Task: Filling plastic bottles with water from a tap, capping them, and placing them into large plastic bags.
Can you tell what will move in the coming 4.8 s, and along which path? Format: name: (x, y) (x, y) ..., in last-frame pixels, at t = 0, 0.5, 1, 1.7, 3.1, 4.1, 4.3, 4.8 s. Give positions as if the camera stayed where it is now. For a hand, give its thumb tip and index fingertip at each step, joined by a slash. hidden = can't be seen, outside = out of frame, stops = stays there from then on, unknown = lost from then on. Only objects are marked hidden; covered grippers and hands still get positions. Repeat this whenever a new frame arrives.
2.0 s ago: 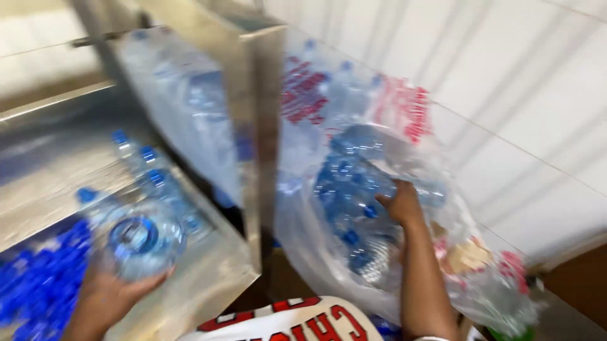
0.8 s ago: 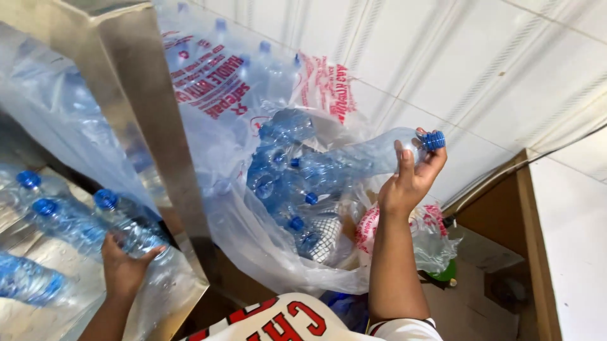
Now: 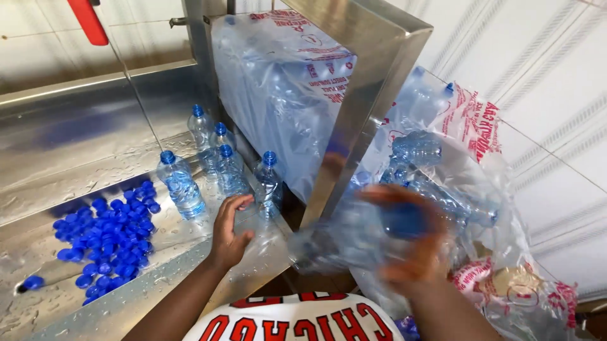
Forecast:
clear plastic bottle with blue neck: (356, 237) (248, 211) (223, 202) (193, 199) (202, 194) (200, 194) stops
clear plastic bottle with blue neck: (182, 187) (182, 187) (182, 187) (165, 177) (172, 180) (169, 181) (168, 182) (175, 184)
left hand: (251, 233)/(251, 197) (254, 244)/(248, 216) (167, 202)/(142, 198) (179, 184)/(153, 155) (187, 175)/(170, 154) (185, 177)/(167, 152) (182, 187)/(151, 153) (191, 191)/(171, 163)
right hand: (386, 267)/(395, 191) (241, 246)/(262, 183) (219, 218)/(240, 183) (188, 213)/(218, 190) (192, 211)/(222, 188) (187, 211)/(222, 188) (186, 209)/(220, 187) (185, 209)/(216, 187)

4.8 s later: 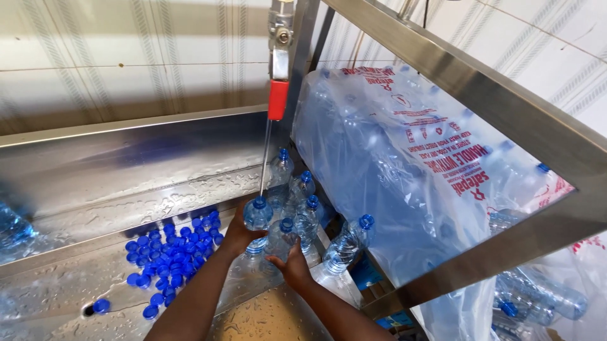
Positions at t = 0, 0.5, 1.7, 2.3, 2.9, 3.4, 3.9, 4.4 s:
clear plastic bottle with blue neck: (282, 242) (280, 241) (264, 231) (257, 231) stops
clear plastic bottle with blue neck: (257, 225) (255, 223) (103, 179) (104, 192) stops
blue bottle cap: (101, 306) (101, 306) (101, 306) (101, 306) (127, 296) hidden hidden hidden
left hand: (270, 234)/(252, 201) (267, 232)/(249, 206) (119, 174)/(85, 170) (115, 227)/(76, 222) (138, 300)/(130, 296) (194, 262)/(180, 247) (285, 281)/(295, 266) (519, 317)/(491, 274)
right hand: (265, 254)/(291, 231) (263, 256)/(295, 232) (252, 237)/(271, 219) (251, 242)/(271, 221) (257, 263)/(282, 238) (274, 280)/(277, 254) (354, 337)/(341, 290) outside/(590, 333)

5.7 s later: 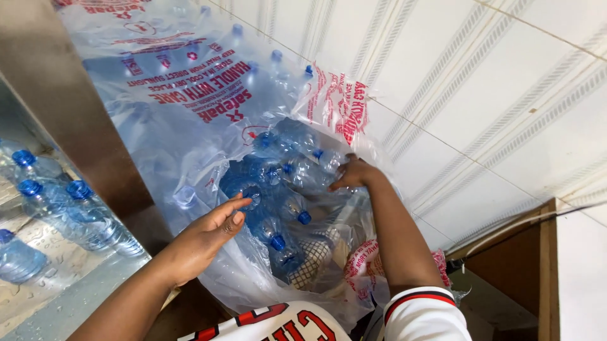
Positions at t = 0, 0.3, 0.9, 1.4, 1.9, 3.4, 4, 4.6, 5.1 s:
clear plastic bottle with blue neck: hidden hidden (130, 278) outside (20, 287) (71, 250) stops
clear plastic bottle with blue neck: (337, 169) (345, 178) (328, 241) (124, 250) (151, 252) (129, 240) stops
clear plastic bottle with blue neck: hidden hidden hidden hidden hidden (297, 209) (297, 209) (301, 205) (336, 197)
left hand: (241, 212)/(251, 198) (252, 213)/(261, 197) (161, 329)/(153, 228) outside (68, 304)/(58, 263) (83, 287)/(54, 228) (242, 307)/(263, 268) (243, 292)/(237, 276) (248, 281)/(250, 264)
right hand: (329, 191)/(339, 172) (363, 189)/(351, 162) (245, 232)/(238, 185) (90, 295)/(129, 234) (119, 284)/(158, 267) (215, 284)/(209, 277) (266, 289)/(264, 284) (316, 232)/(330, 213) (380, 195)/(388, 180)

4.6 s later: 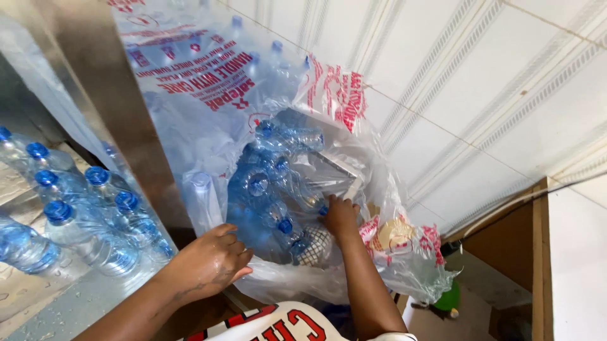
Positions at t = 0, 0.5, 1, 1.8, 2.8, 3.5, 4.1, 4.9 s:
clear plastic bottle with blue neck: (302, 192) (336, 181) (296, 221) (117, 280) outside outside outside outside
left hand: (252, 270)/(245, 256) (258, 258)/(258, 242) (191, 268)/(207, 185) outside/(66, 309) outside outside outside outside
right hand: (317, 217)/(330, 199) (377, 177)/(385, 162) (410, 189)/(406, 168) (163, 303)/(176, 214) outside outside outside outside

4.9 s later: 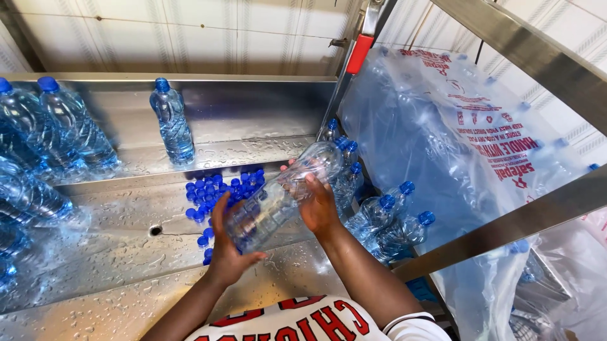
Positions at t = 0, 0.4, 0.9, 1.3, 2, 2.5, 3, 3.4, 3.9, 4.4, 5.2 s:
clear plastic bottle with blue neck: (301, 183) (301, 183) (301, 183) (301, 183) (301, 183) (301, 183) (295, 181) (298, 175) (254, 184) (169, 248) (185, 262)
clear plastic bottle with blue neck: (285, 196) (282, 186) (231, 170) (173, 155) (182, 214) (242, 219) (317, 206) (315, 201) (301, 187) stops
left hand: (274, 256)/(227, 197) (251, 227)/(237, 198) (208, 228)/(203, 235) (156, 233)/(113, 198) (175, 259)/(116, 243) (183, 265)/(185, 256) (302, 195)/(279, 170) (308, 187)/(291, 167) (269, 198)/(241, 172) (187, 254)/(151, 238) (207, 264)/(173, 241)
right hand: (306, 173)/(302, 157) (309, 172)/(300, 175) (231, 158)/(264, 137) (199, 143)/(205, 115) (186, 163)/(166, 179) (267, 206)/(287, 188) (304, 212)/(338, 196) (302, 208)/(332, 192) (293, 191)/(319, 174) (274, 224)/(278, 217) (183, 216)/(191, 200)

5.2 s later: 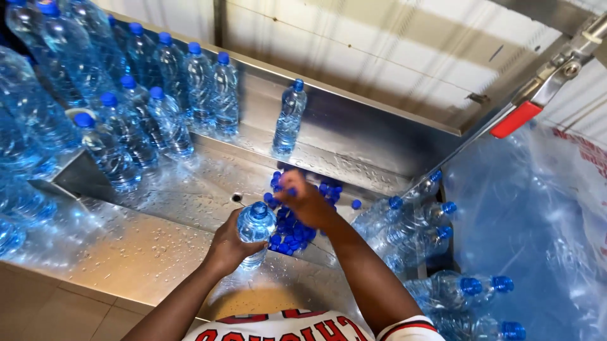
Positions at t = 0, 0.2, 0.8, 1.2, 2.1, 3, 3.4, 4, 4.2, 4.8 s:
clear plastic bottle with blue neck: (255, 232) (257, 240) (232, 230) (189, 198) (166, 189) (146, 137) stops
clear plastic bottle with blue neck: (289, 118) (289, 118) (289, 118) (289, 118) (289, 118) (289, 118) (289, 118) (279, 114) (284, 116) (222, 190)
blue bottle cap: (291, 191) (287, 194) (271, 205) (250, 182) (223, 176) (132, 104) stops
left hand: (267, 244)/(250, 211) (275, 245)/(258, 214) (195, 221)/(224, 231) (140, 193)/(152, 195) (104, 181)/(129, 182) (118, 189)/(127, 186) (140, 194)/(158, 192) (156, 204)/(163, 203) (153, 209)/(158, 208) (163, 192)/(198, 198)
right hand: (269, 194)/(278, 184) (248, 213)/(247, 202) (265, 201)/(258, 196) (258, 178)/(263, 168) (238, 166)/(240, 185) (180, 134)/(187, 112) (258, 199)/(265, 199) (290, 73)/(297, 70) (296, 82)/(297, 84) (270, 146)/(262, 144)

